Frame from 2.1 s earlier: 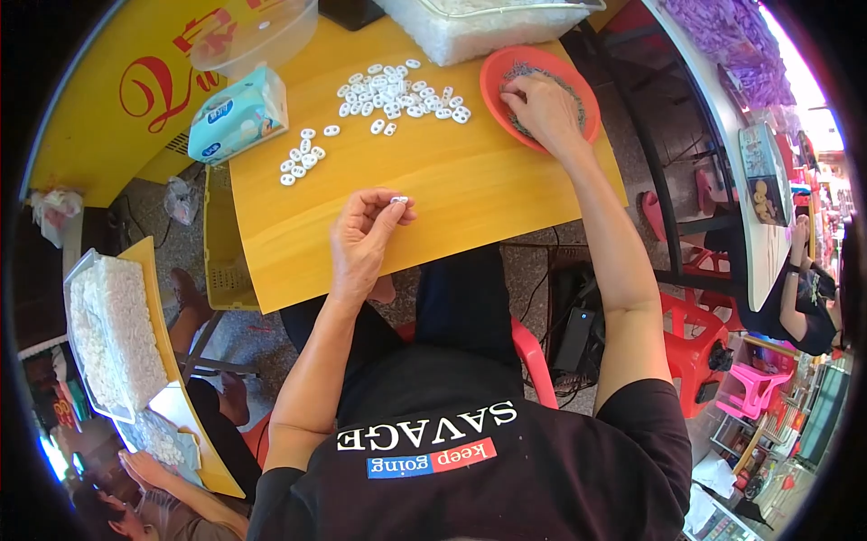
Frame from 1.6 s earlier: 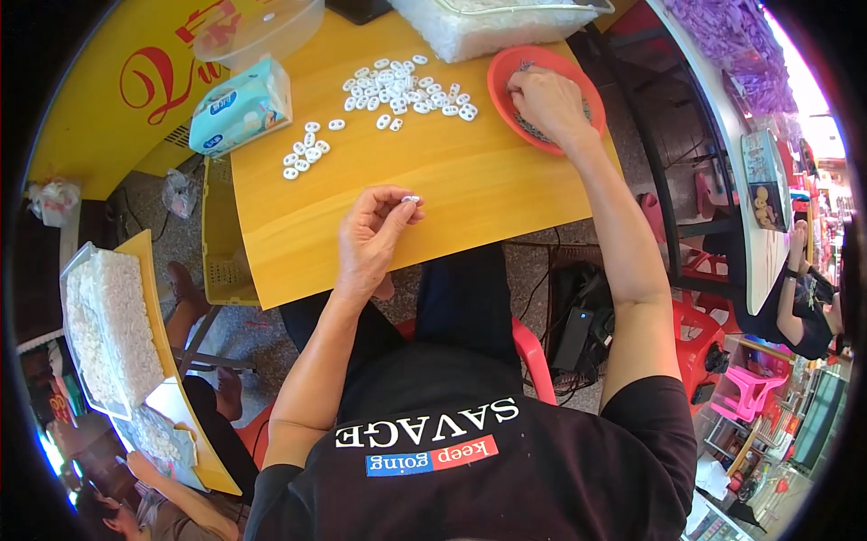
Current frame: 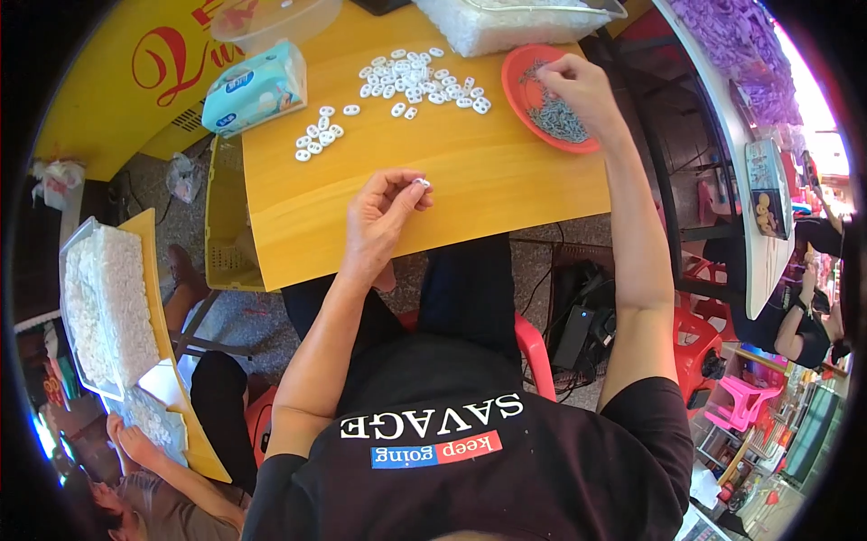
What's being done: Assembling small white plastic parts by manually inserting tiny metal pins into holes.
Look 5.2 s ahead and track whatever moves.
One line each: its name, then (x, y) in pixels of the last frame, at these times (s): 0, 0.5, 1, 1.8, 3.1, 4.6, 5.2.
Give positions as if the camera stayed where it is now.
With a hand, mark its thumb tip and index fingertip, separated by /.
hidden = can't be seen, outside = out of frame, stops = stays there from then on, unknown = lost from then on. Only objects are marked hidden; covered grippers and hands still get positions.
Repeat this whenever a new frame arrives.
white oval plastic part: (421, 183) (417, 174) (413, 190) (415, 194) (401, 188) (383, 177) (376, 178)
white oval plastic part: (398, 110) (398, 110) (398, 110) (398, 110) (398, 110) (406, 110) (391, 145)
tiny metal pin: (534, 74) (491, 113) (423, 184) (421, 193) (409, 189) (391, 175) (385, 174)
left hand: (417, 187)/(420, 177) (413, 179)/(417, 173) (411, 195)/(416, 189) (417, 204)/(419, 198) (401, 192)/(403, 193) (381, 181)/(384, 180) (373, 181)/(379, 175)
right hand: (540, 75)/(543, 75) (515, 117)/(504, 108) (429, 173)/(422, 171) (427, 188)/(427, 184) (422, 182)/(428, 178) (419, 103)/(418, 97) (406, 147)/(412, 138)

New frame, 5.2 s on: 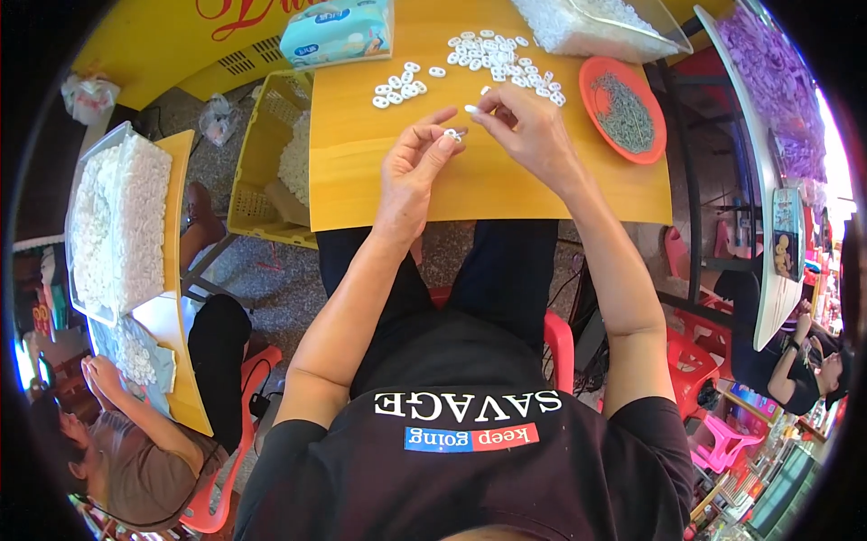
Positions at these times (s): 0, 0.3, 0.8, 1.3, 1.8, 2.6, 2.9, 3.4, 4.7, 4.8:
white oval plastic part: (452, 134) (462, 143) (477, 157) (486, 156) (488, 152) (489, 155) (490, 156) (493, 156) (446, 181) (439, 176)
white oval plastic part: (471, 108) (478, 132) (499, 151) (502, 153) (513, 152) (514, 152) (510, 153) (506, 155) (451, 179) (444, 175)
tiny metal pin: (462, 133) (471, 143) (485, 157) hidden hidden hidden hidden hidden hidden hidden
left hand: (449, 136)/(454, 132) (459, 148)/(462, 142) (472, 163)/(473, 156) (486, 162)/(482, 162) (487, 160)/(483, 163) (490, 162)/(482, 165) (491, 163)/(484, 167) (494, 159)/(487, 168) (447, 188)/(474, 182) (444, 185)/(467, 179)
right hand: (484, 114)/(491, 107) (489, 138)/(492, 130) (512, 149)/(503, 135) (515, 154)/(507, 137) (532, 151)/(516, 131) (527, 158)/(516, 133) (521, 160)/(513, 135) (514, 164)/(511, 139) (469, 186)/(467, 127) (462, 185)/(462, 126)

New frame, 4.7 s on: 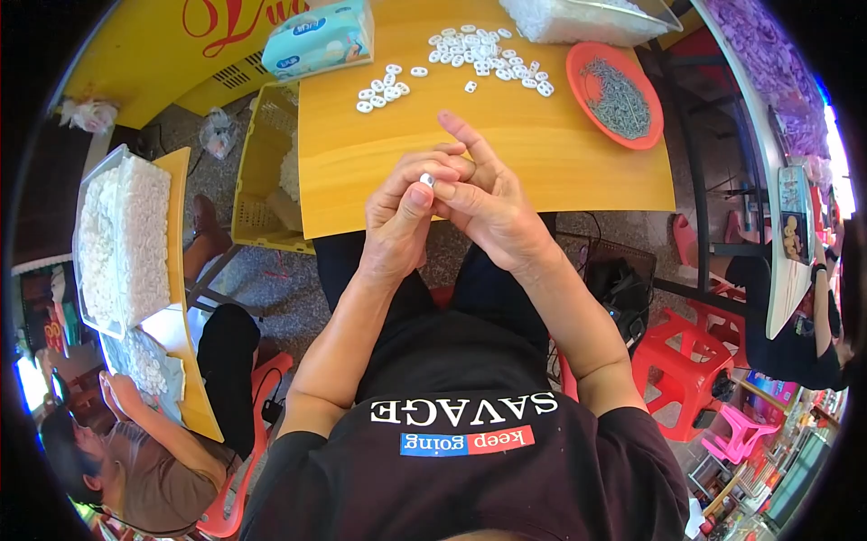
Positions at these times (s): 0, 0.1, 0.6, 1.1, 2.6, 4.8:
white oval plastic part: (425, 180) (418, 176) (281, 144) hidden hidden hidden
white oval plastic part: (427, 179) (419, 174) (281, 144) hidden hidden hidden
white oval plastic part: (470, 87) (470, 87) (470, 87) (471, 86) (486, 142) (488, 147)
left hand: (424, 187)/(453, 179) (421, 184)/(446, 177) (294, 144)/(283, 125) (339, 152)/(330, 131) (478, 149)/(480, 139) (483, 156)/(485, 147)
right hand: (447, 184)/(447, 124) (440, 184)/(441, 123) (491, 100)/(485, 91) (477, 86)/(479, 82) (598, 84)/(597, 79) (592, 85)/(595, 84)

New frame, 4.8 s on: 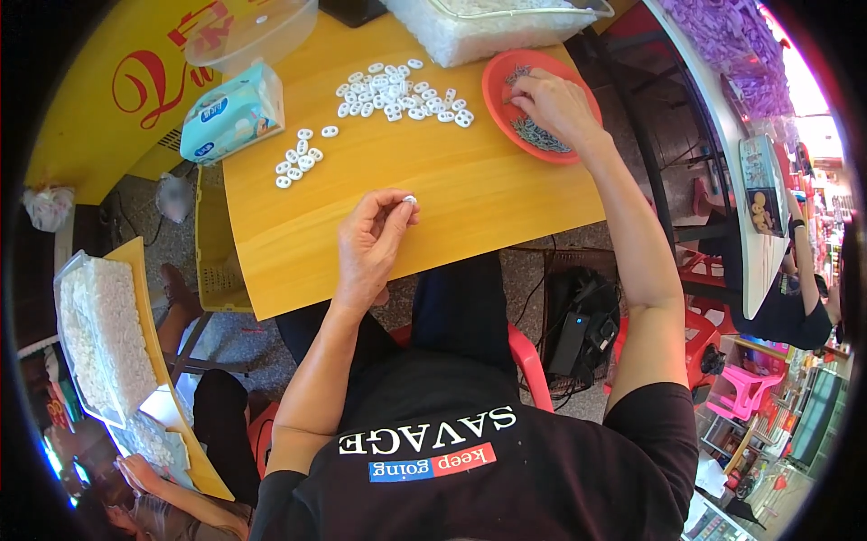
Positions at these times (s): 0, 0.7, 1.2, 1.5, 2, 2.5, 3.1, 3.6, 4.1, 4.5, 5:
white oval plastic part: (409, 200) (410, 199) (406, 191) (396, 208) (395, 215) (390, 219) (386, 228) (352, 209) (342, 214) (351, 208) (363, 222)
white oval plastic part: (329, 131) (329, 131) (329, 131) (329, 131) (329, 131) (329, 131) (329, 131) (329, 131) (335, 125) (361, 181) (386, 207)
tiny metal pin: hidden hidden (468, 147) (412, 199) (407, 210) (397, 216) (389, 231) (358, 207) (349, 210) (359, 206) hidden
left hand: (407, 208)/(409, 197) (406, 206)/(410, 196) (401, 202)/(404, 195) (395, 217)/(397, 211) (396, 228)/(396, 221) (394, 228)/(393, 225) (387, 236)/(391, 236) (356, 215)/(359, 216) (342, 220)/(345, 219) (351, 213)/(355, 209) (362, 227)/(364, 220)
right hand: (521, 96)/(524, 93) (538, 81)/(533, 69) (482, 142)/(470, 143) (423, 193)/(419, 195) (410, 204)/(413, 206) (400, 212)/(410, 210) (398, 225)/(404, 222) (365, 173)/(370, 170) (341, 133)/(339, 121) (377, 174)/(372, 165) (400, 204)/(400, 195)

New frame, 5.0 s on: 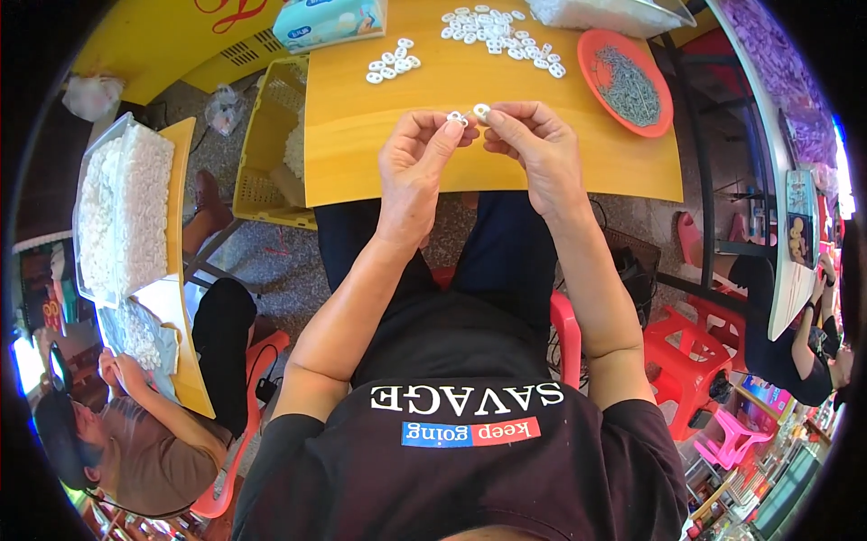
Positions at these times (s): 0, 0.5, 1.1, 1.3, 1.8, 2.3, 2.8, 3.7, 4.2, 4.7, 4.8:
white oval plastic part: (457, 119) (460, 118) (465, 116) (467, 116) (446, 138) (405, 135) hidden hidden hidden hidden hidden
white oval plastic part: (482, 112) (481, 106) (474, 110) (470, 112) (446, 136) (406, 133) hidden hidden hidden hidden hidden
white oval plastic part: hidden hidden hidden hidden hidden hidden hidden hidden (504, 37) (426, 63) (422, 67)
right hand: (496, 113)/(494, 109) (497, 113)/(497, 103) (485, 119)/(484, 101) (483, 123)/(481, 104) (469, 138)/(465, 96) (430, 134)/(426, 94) (540, 70)/(537, 63) (495, 60)/(503, 55) (499, 43)/(501, 34) (490, 52)/(492, 44) (488, 59)/(492, 53)

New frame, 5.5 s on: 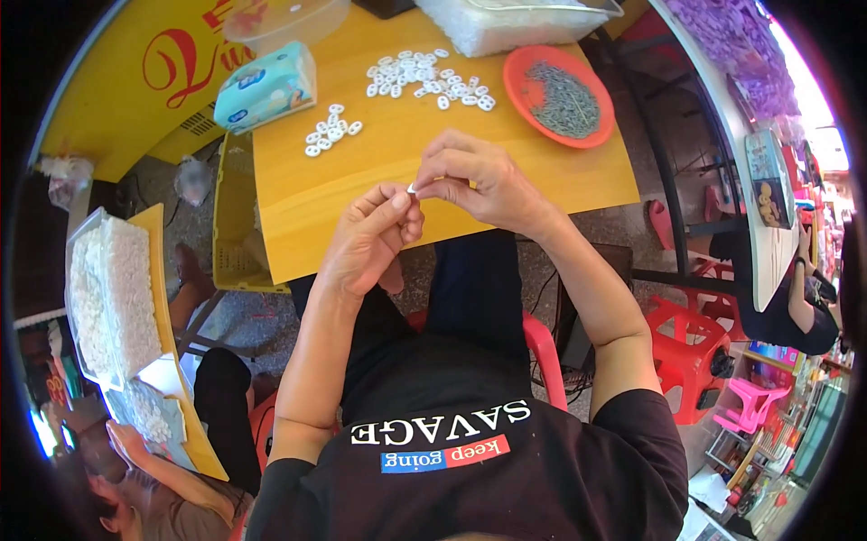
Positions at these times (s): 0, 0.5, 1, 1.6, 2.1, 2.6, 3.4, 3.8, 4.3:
white oval plastic part: (412, 189) (448, 176) (442, 178) (444, 185) (444, 187) (442, 179) (439, 167) (425, 175) (415, 183)
tiny metal pin: hidden hidden hidden hidden hidden hidden (474, 134) (436, 169) (428, 175)
left hand: (397, 192)/(406, 199) (445, 186)/(444, 176) (435, 183)/(434, 178) (438, 192)/(439, 185) (440, 193)/(441, 184) unknown
right hand: (427, 189)/(428, 182) (460, 180)/(461, 174) (572, 89)/(572, 84) (545, 103)/(547, 98) (555, 76)/(557, 70) (541, 93)/(544, 91) (487, 127)/(479, 127) (446, 157)/(439, 163) (438, 163)/(428, 168)

